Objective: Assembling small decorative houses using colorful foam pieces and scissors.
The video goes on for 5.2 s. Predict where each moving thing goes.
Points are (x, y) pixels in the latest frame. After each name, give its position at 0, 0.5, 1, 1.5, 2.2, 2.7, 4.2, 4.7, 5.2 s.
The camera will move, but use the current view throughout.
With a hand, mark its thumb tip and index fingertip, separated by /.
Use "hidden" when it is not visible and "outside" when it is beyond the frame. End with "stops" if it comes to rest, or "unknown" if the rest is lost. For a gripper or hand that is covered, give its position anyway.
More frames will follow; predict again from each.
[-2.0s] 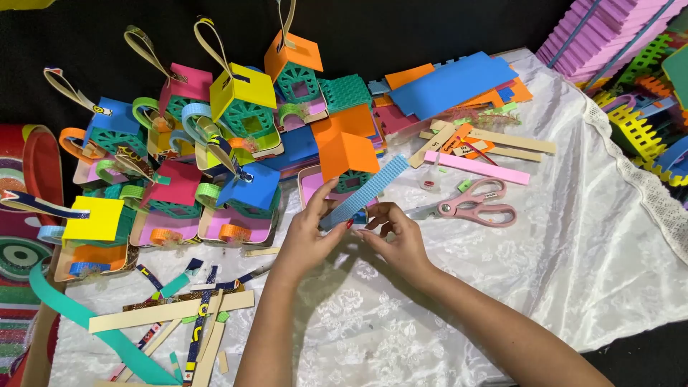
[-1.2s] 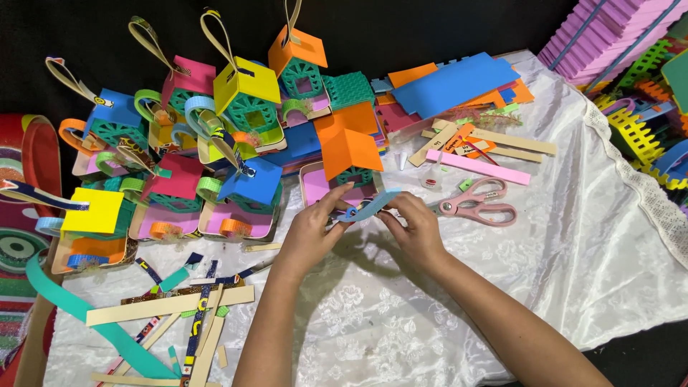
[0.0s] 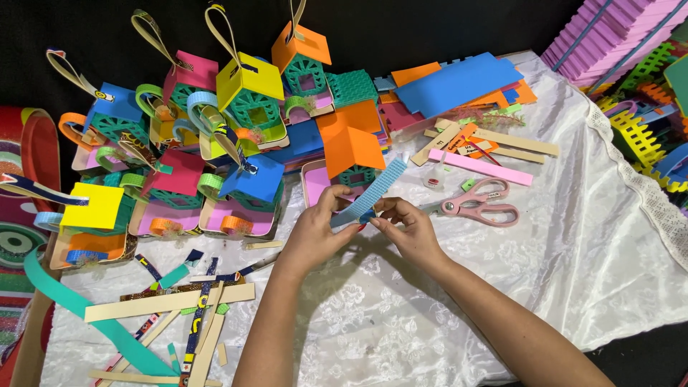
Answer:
light blue ribbed foam strip: (369, 196) (373, 196) (373, 195) (379, 199) (380, 218) (365, 222) (337, 183) (304, 164) (315, 155)
left hand: (360, 231)/(351, 193) (358, 231)/(353, 189) (347, 224)/(352, 198) (342, 224)/(353, 197) (359, 228)/(358, 199) (374, 223)/(366, 212) (317, 202)/(324, 175) (300, 185)/(292, 161) (308, 171)/(305, 143)
right hand: (372, 221)/(375, 208) (371, 221)/(376, 211) (371, 222)/(375, 208) (375, 224)/(377, 212) (376, 222)/(378, 208) (384, 219)/(382, 216) (355, 192)/(352, 175) (323, 170)/(320, 159) (337, 161)/(332, 155)

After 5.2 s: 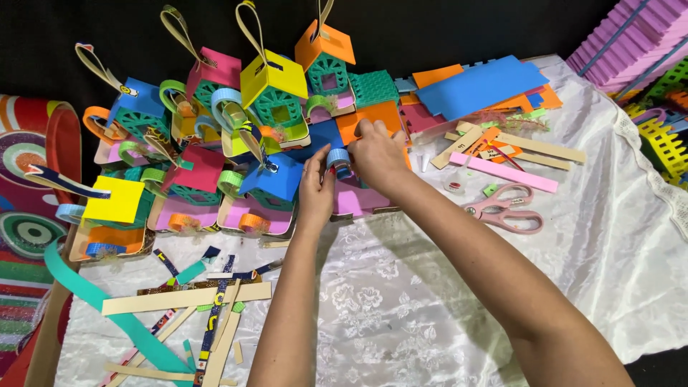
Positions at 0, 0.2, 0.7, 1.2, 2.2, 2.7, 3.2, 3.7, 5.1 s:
light blue ribbed foam strip: (339, 158) (338, 163) (336, 165) (336, 167) (336, 170) (339, 170) (343, 176) stops
left hand: (330, 173)/(328, 145) (327, 177)/(328, 151) (336, 182)/(326, 149) (333, 186)/(323, 152) (328, 196)/(319, 164) (327, 191)/(325, 165) (337, 212)/(312, 180) (341, 216)/(317, 186) (260, 185)/(250, 175)
right hand: (358, 164)/(354, 158) (360, 169)/(356, 162) (357, 171)/(357, 160) (354, 175)/(355, 163) (351, 167)/(351, 165) (352, 179)/(350, 167) (388, 216)/(386, 211) (400, 222)/(394, 219) (396, 219)/(387, 211)

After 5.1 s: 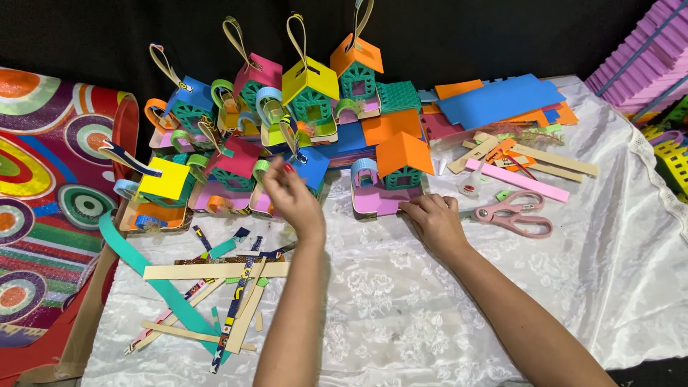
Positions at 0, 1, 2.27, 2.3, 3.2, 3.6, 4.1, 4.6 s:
yellow-roofed foam house on lime base: (308, 104) (293, 90) (301, 108) (303, 106) (308, 102) stops
left hand: (290, 169)/(282, 160) (263, 144)/(259, 143) (273, 160)/(266, 157) (272, 159)/(265, 156) (323, 196)/(292, 159) (321, 181)/(287, 155) (311, 168)/(277, 141) (264, 152)/(263, 131)

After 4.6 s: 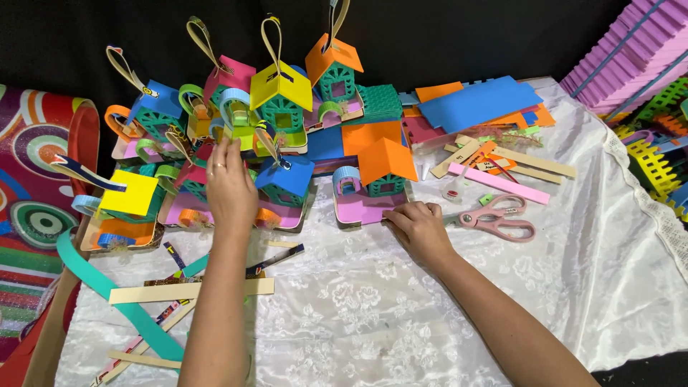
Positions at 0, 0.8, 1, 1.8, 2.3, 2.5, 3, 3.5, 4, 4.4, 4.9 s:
left hand: (239, 164)/(238, 141) (370, 211)/(347, 193) (368, 210)/(342, 192) (359, 217)/(340, 200) (369, 208)/(345, 194) (369, 213)/(345, 194) (359, 230)/(342, 210) (363, 225)/(342, 197) (360, 232)/(343, 197) stops
right hand: (389, 221)/(385, 215) (389, 224)/(385, 217) (390, 223)/(386, 217) (389, 223)/(385, 216) (390, 222)/(385, 216) (390, 222)/(386, 216) (391, 221)/(387, 215) (370, 224)/(366, 208) (356, 204)/(350, 193) (355, 207)/(349, 192) (361, 212)/(353, 194)

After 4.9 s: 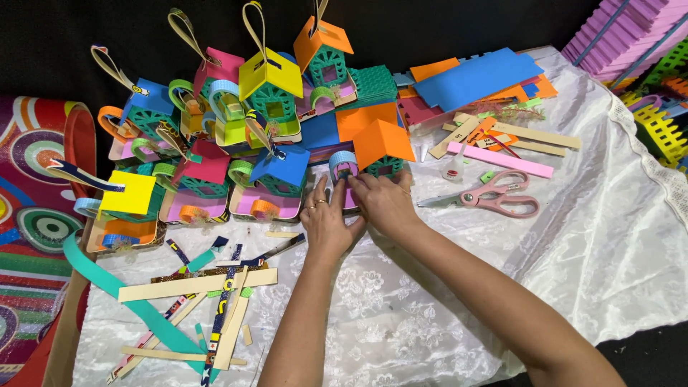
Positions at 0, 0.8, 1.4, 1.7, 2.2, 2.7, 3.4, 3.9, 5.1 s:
left hand: (363, 219)/(342, 182) (356, 214)/(342, 196) (356, 214)/(343, 198) (356, 214)/(342, 198) (354, 214)/(343, 205) (342, 218)/(336, 199) (336, 222)/(327, 199) (350, 190)/(344, 177) (351, 209)/(342, 193)
right hand: (361, 197)/(351, 180) (551, 205)/(567, 184) (617, 222)/(631, 232) (646, 229)/(665, 237) (384, 204)/(390, 194) (391, 202)/(393, 195) stops

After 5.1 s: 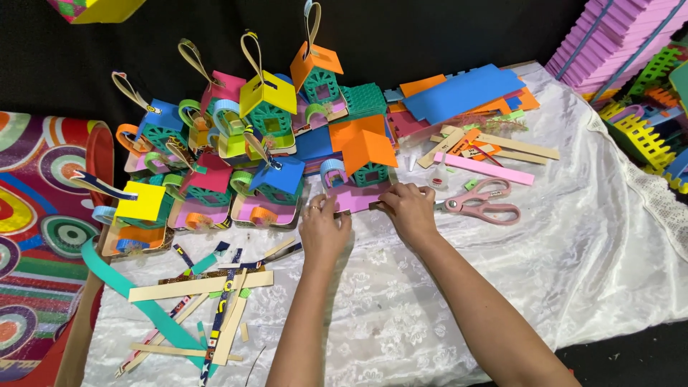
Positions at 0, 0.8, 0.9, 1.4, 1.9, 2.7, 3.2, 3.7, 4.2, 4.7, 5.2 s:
pink foam strip: (484, 169) (466, 174) (465, 171) (487, 135) (510, 163) (491, 155) stops
short orange foam strip: hidden hidden hidden hidden hidden (516, 108) (409, 179) (377, 211) (376, 196) (336, 206) (356, 218)
left hand: (343, 215)/(335, 200) (342, 228)/(327, 207) (342, 228)/(326, 205) (338, 228)/(319, 205) (340, 227)/(322, 206) (347, 225)/(342, 207) (345, 222)/(342, 209) (343, 221)/(344, 216) (350, 220)/(343, 205) (339, 222)/(335, 209) (356, 227)/(356, 218)
right hand: (381, 205)/(381, 201) (479, 175)/(482, 166) (476, 174)/(477, 170) (505, 147)/(509, 145) (453, 167)/(452, 158) (513, 112)/(522, 100) (409, 192)/(405, 177) (387, 211)/(382, 209) (376, 204)/(371, 205) (341, 198)/(346, 180) (375, 200)/(363, 196)

